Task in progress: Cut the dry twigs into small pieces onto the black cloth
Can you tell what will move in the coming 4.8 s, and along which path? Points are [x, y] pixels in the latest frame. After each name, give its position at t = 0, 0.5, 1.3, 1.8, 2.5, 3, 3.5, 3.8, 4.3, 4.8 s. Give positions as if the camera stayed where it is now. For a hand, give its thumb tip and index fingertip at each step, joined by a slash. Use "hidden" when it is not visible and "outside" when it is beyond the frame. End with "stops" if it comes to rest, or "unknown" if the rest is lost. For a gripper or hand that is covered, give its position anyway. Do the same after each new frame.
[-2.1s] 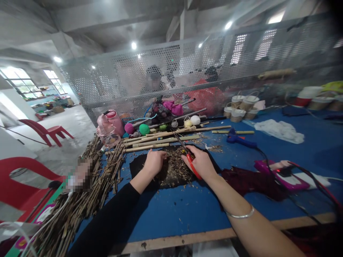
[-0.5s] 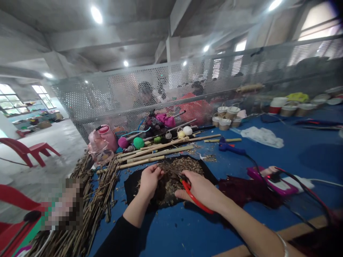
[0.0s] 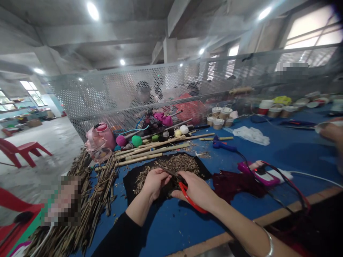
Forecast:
red-handled scissors: [182, 186] [187, 188] [187, 188] [191, 179] [187, 176] [180, 179] [186, 179] [195, 184] [194, 196] [196, 192]
left hand: [172, 173]/[170, 172] [175, 173]/[167, 172] [174, 173]/[163, 170] [175, 170]/[167, 167] [150, 177]/[145, 163] [154, 177]/[156, 175] [159, 180]/[158, 165] [161, 176]/[160, 177] [158, 172]/[159, 171] [141, 167]/[143, 161]
right hand: [173, 194]/[176, 177] [177, 191]/[181, 188] [178, 192]/[182, 184] [181, 179]/[192, 187] [178, 177]/[180, 174] [173, 181]/[174, 175] [178, 182]/[178, 174] [187, 184]/[186, 177] [186, 196]/[187, 184] [188, 194]/[190, 182]

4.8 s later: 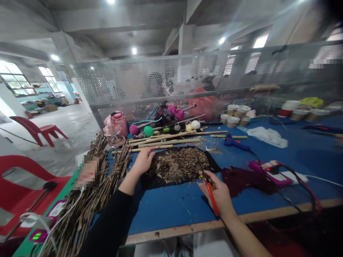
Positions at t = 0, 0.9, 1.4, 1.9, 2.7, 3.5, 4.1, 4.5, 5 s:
red-handled scissors: [206, 182] [207, 186] stops
left hand: [154, 154]/[157, 150] [137, 173]/[138, 176] [138, 186]/[133, 190] [144, 181]/[147, 180] [132, 176]/[132, 175] [163, 162]/[166, 157] [182, 181]/[181, 182] [168, 164]/[167, 165] [175, 168]/[172, 164]

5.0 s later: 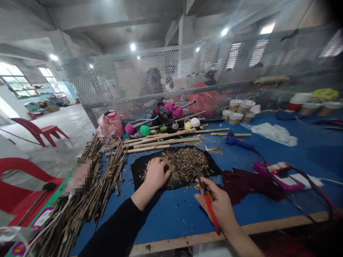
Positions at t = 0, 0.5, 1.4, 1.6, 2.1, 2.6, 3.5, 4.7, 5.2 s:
red-handled scissors: [205, 195] [205, 195] [205, 194] [204, 193] [200, 186] [188, 184] stops
short dry twig piece: hidden hidden hidden hidden [171, 159] [176, 170] stops
left hand: [171, 170]/[168, 166] [163, 168]/[166, 167] [163, 155]/[164, 154] [163, 154]/[164, 155] [174, 158]/[173, 162] [180, 168]/[179, 170] [183, 169]/[181, 172] stops
right hand: [196, 192]/[197, 180] [195, 192]/[197, 181] [197, 193]/[197, 181] [197, 192]/[197, 180] [193, 185]/[194, 175] [181, 189]/[183, 172] [182, 188]/[185, 175] [183, 191]/[187, 176] [182, 192]/[186, 174]

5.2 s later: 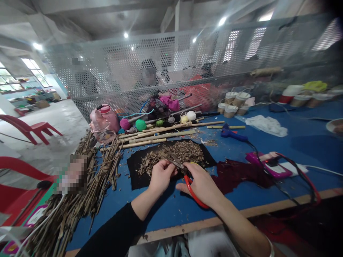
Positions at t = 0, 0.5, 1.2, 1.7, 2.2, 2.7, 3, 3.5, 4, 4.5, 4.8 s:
red-handled scissors: [186, 176] [186, 177] [185, 177] [186, 178] [192, 163] [188, 152] [186, 146] [184, 149] [181, 151] stops
left hand: [178, 163]/[177, 165] [176, 164]/[177, 165] [175, 166]/[177, 166] [177, 164]/[176, 169] [162, 149]/[162, 149] [163, 181]/[152, 151] [150, 160]/[147, 146] [149, 175]/[151, 175] [145, 159]/[147, 161] [150, 156]/[153, 157] [146, 152]/[144, 148]
right hand: [178, 184]/[181, 167] [178, 185]/[181, 168] [177, 187]/[181, 168] [179, 183]/[180, 170] [184, 166]/[185, 157] unknown

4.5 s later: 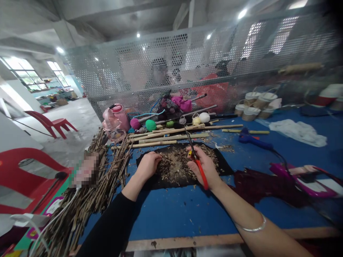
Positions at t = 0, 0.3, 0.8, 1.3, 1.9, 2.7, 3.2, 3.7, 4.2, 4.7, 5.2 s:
left hand: [159, 158]/[163, 159] [155, 154]/[154, 150] [166, 161]/[170, 157] [168, 162]/[170, 155] [161, 150]/[162, 153] [163, 160]/[162, 158] [165, 165]/[165, 167] [151, 170]/[150, 162] [142, 172]/[146, 171] [153, 159]/[154, 161] [174, 167]/[172, 157]

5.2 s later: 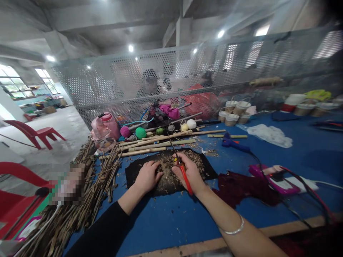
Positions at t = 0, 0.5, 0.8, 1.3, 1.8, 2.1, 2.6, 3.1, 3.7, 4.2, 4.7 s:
left hand: [163, 173]/[161, 164] [161, 173]/[158, 159] [161, 169]/[159, 164] [157, 165]/[157, 166] [148, 155]/[148, 157] [118, 162]/[120, 162] [122, 158]/[120, 158] [143, 163]/[143, 164] [133, 180]/[134, 176] [142, 167]/[144, 170] [160, 169]/[162, 169]

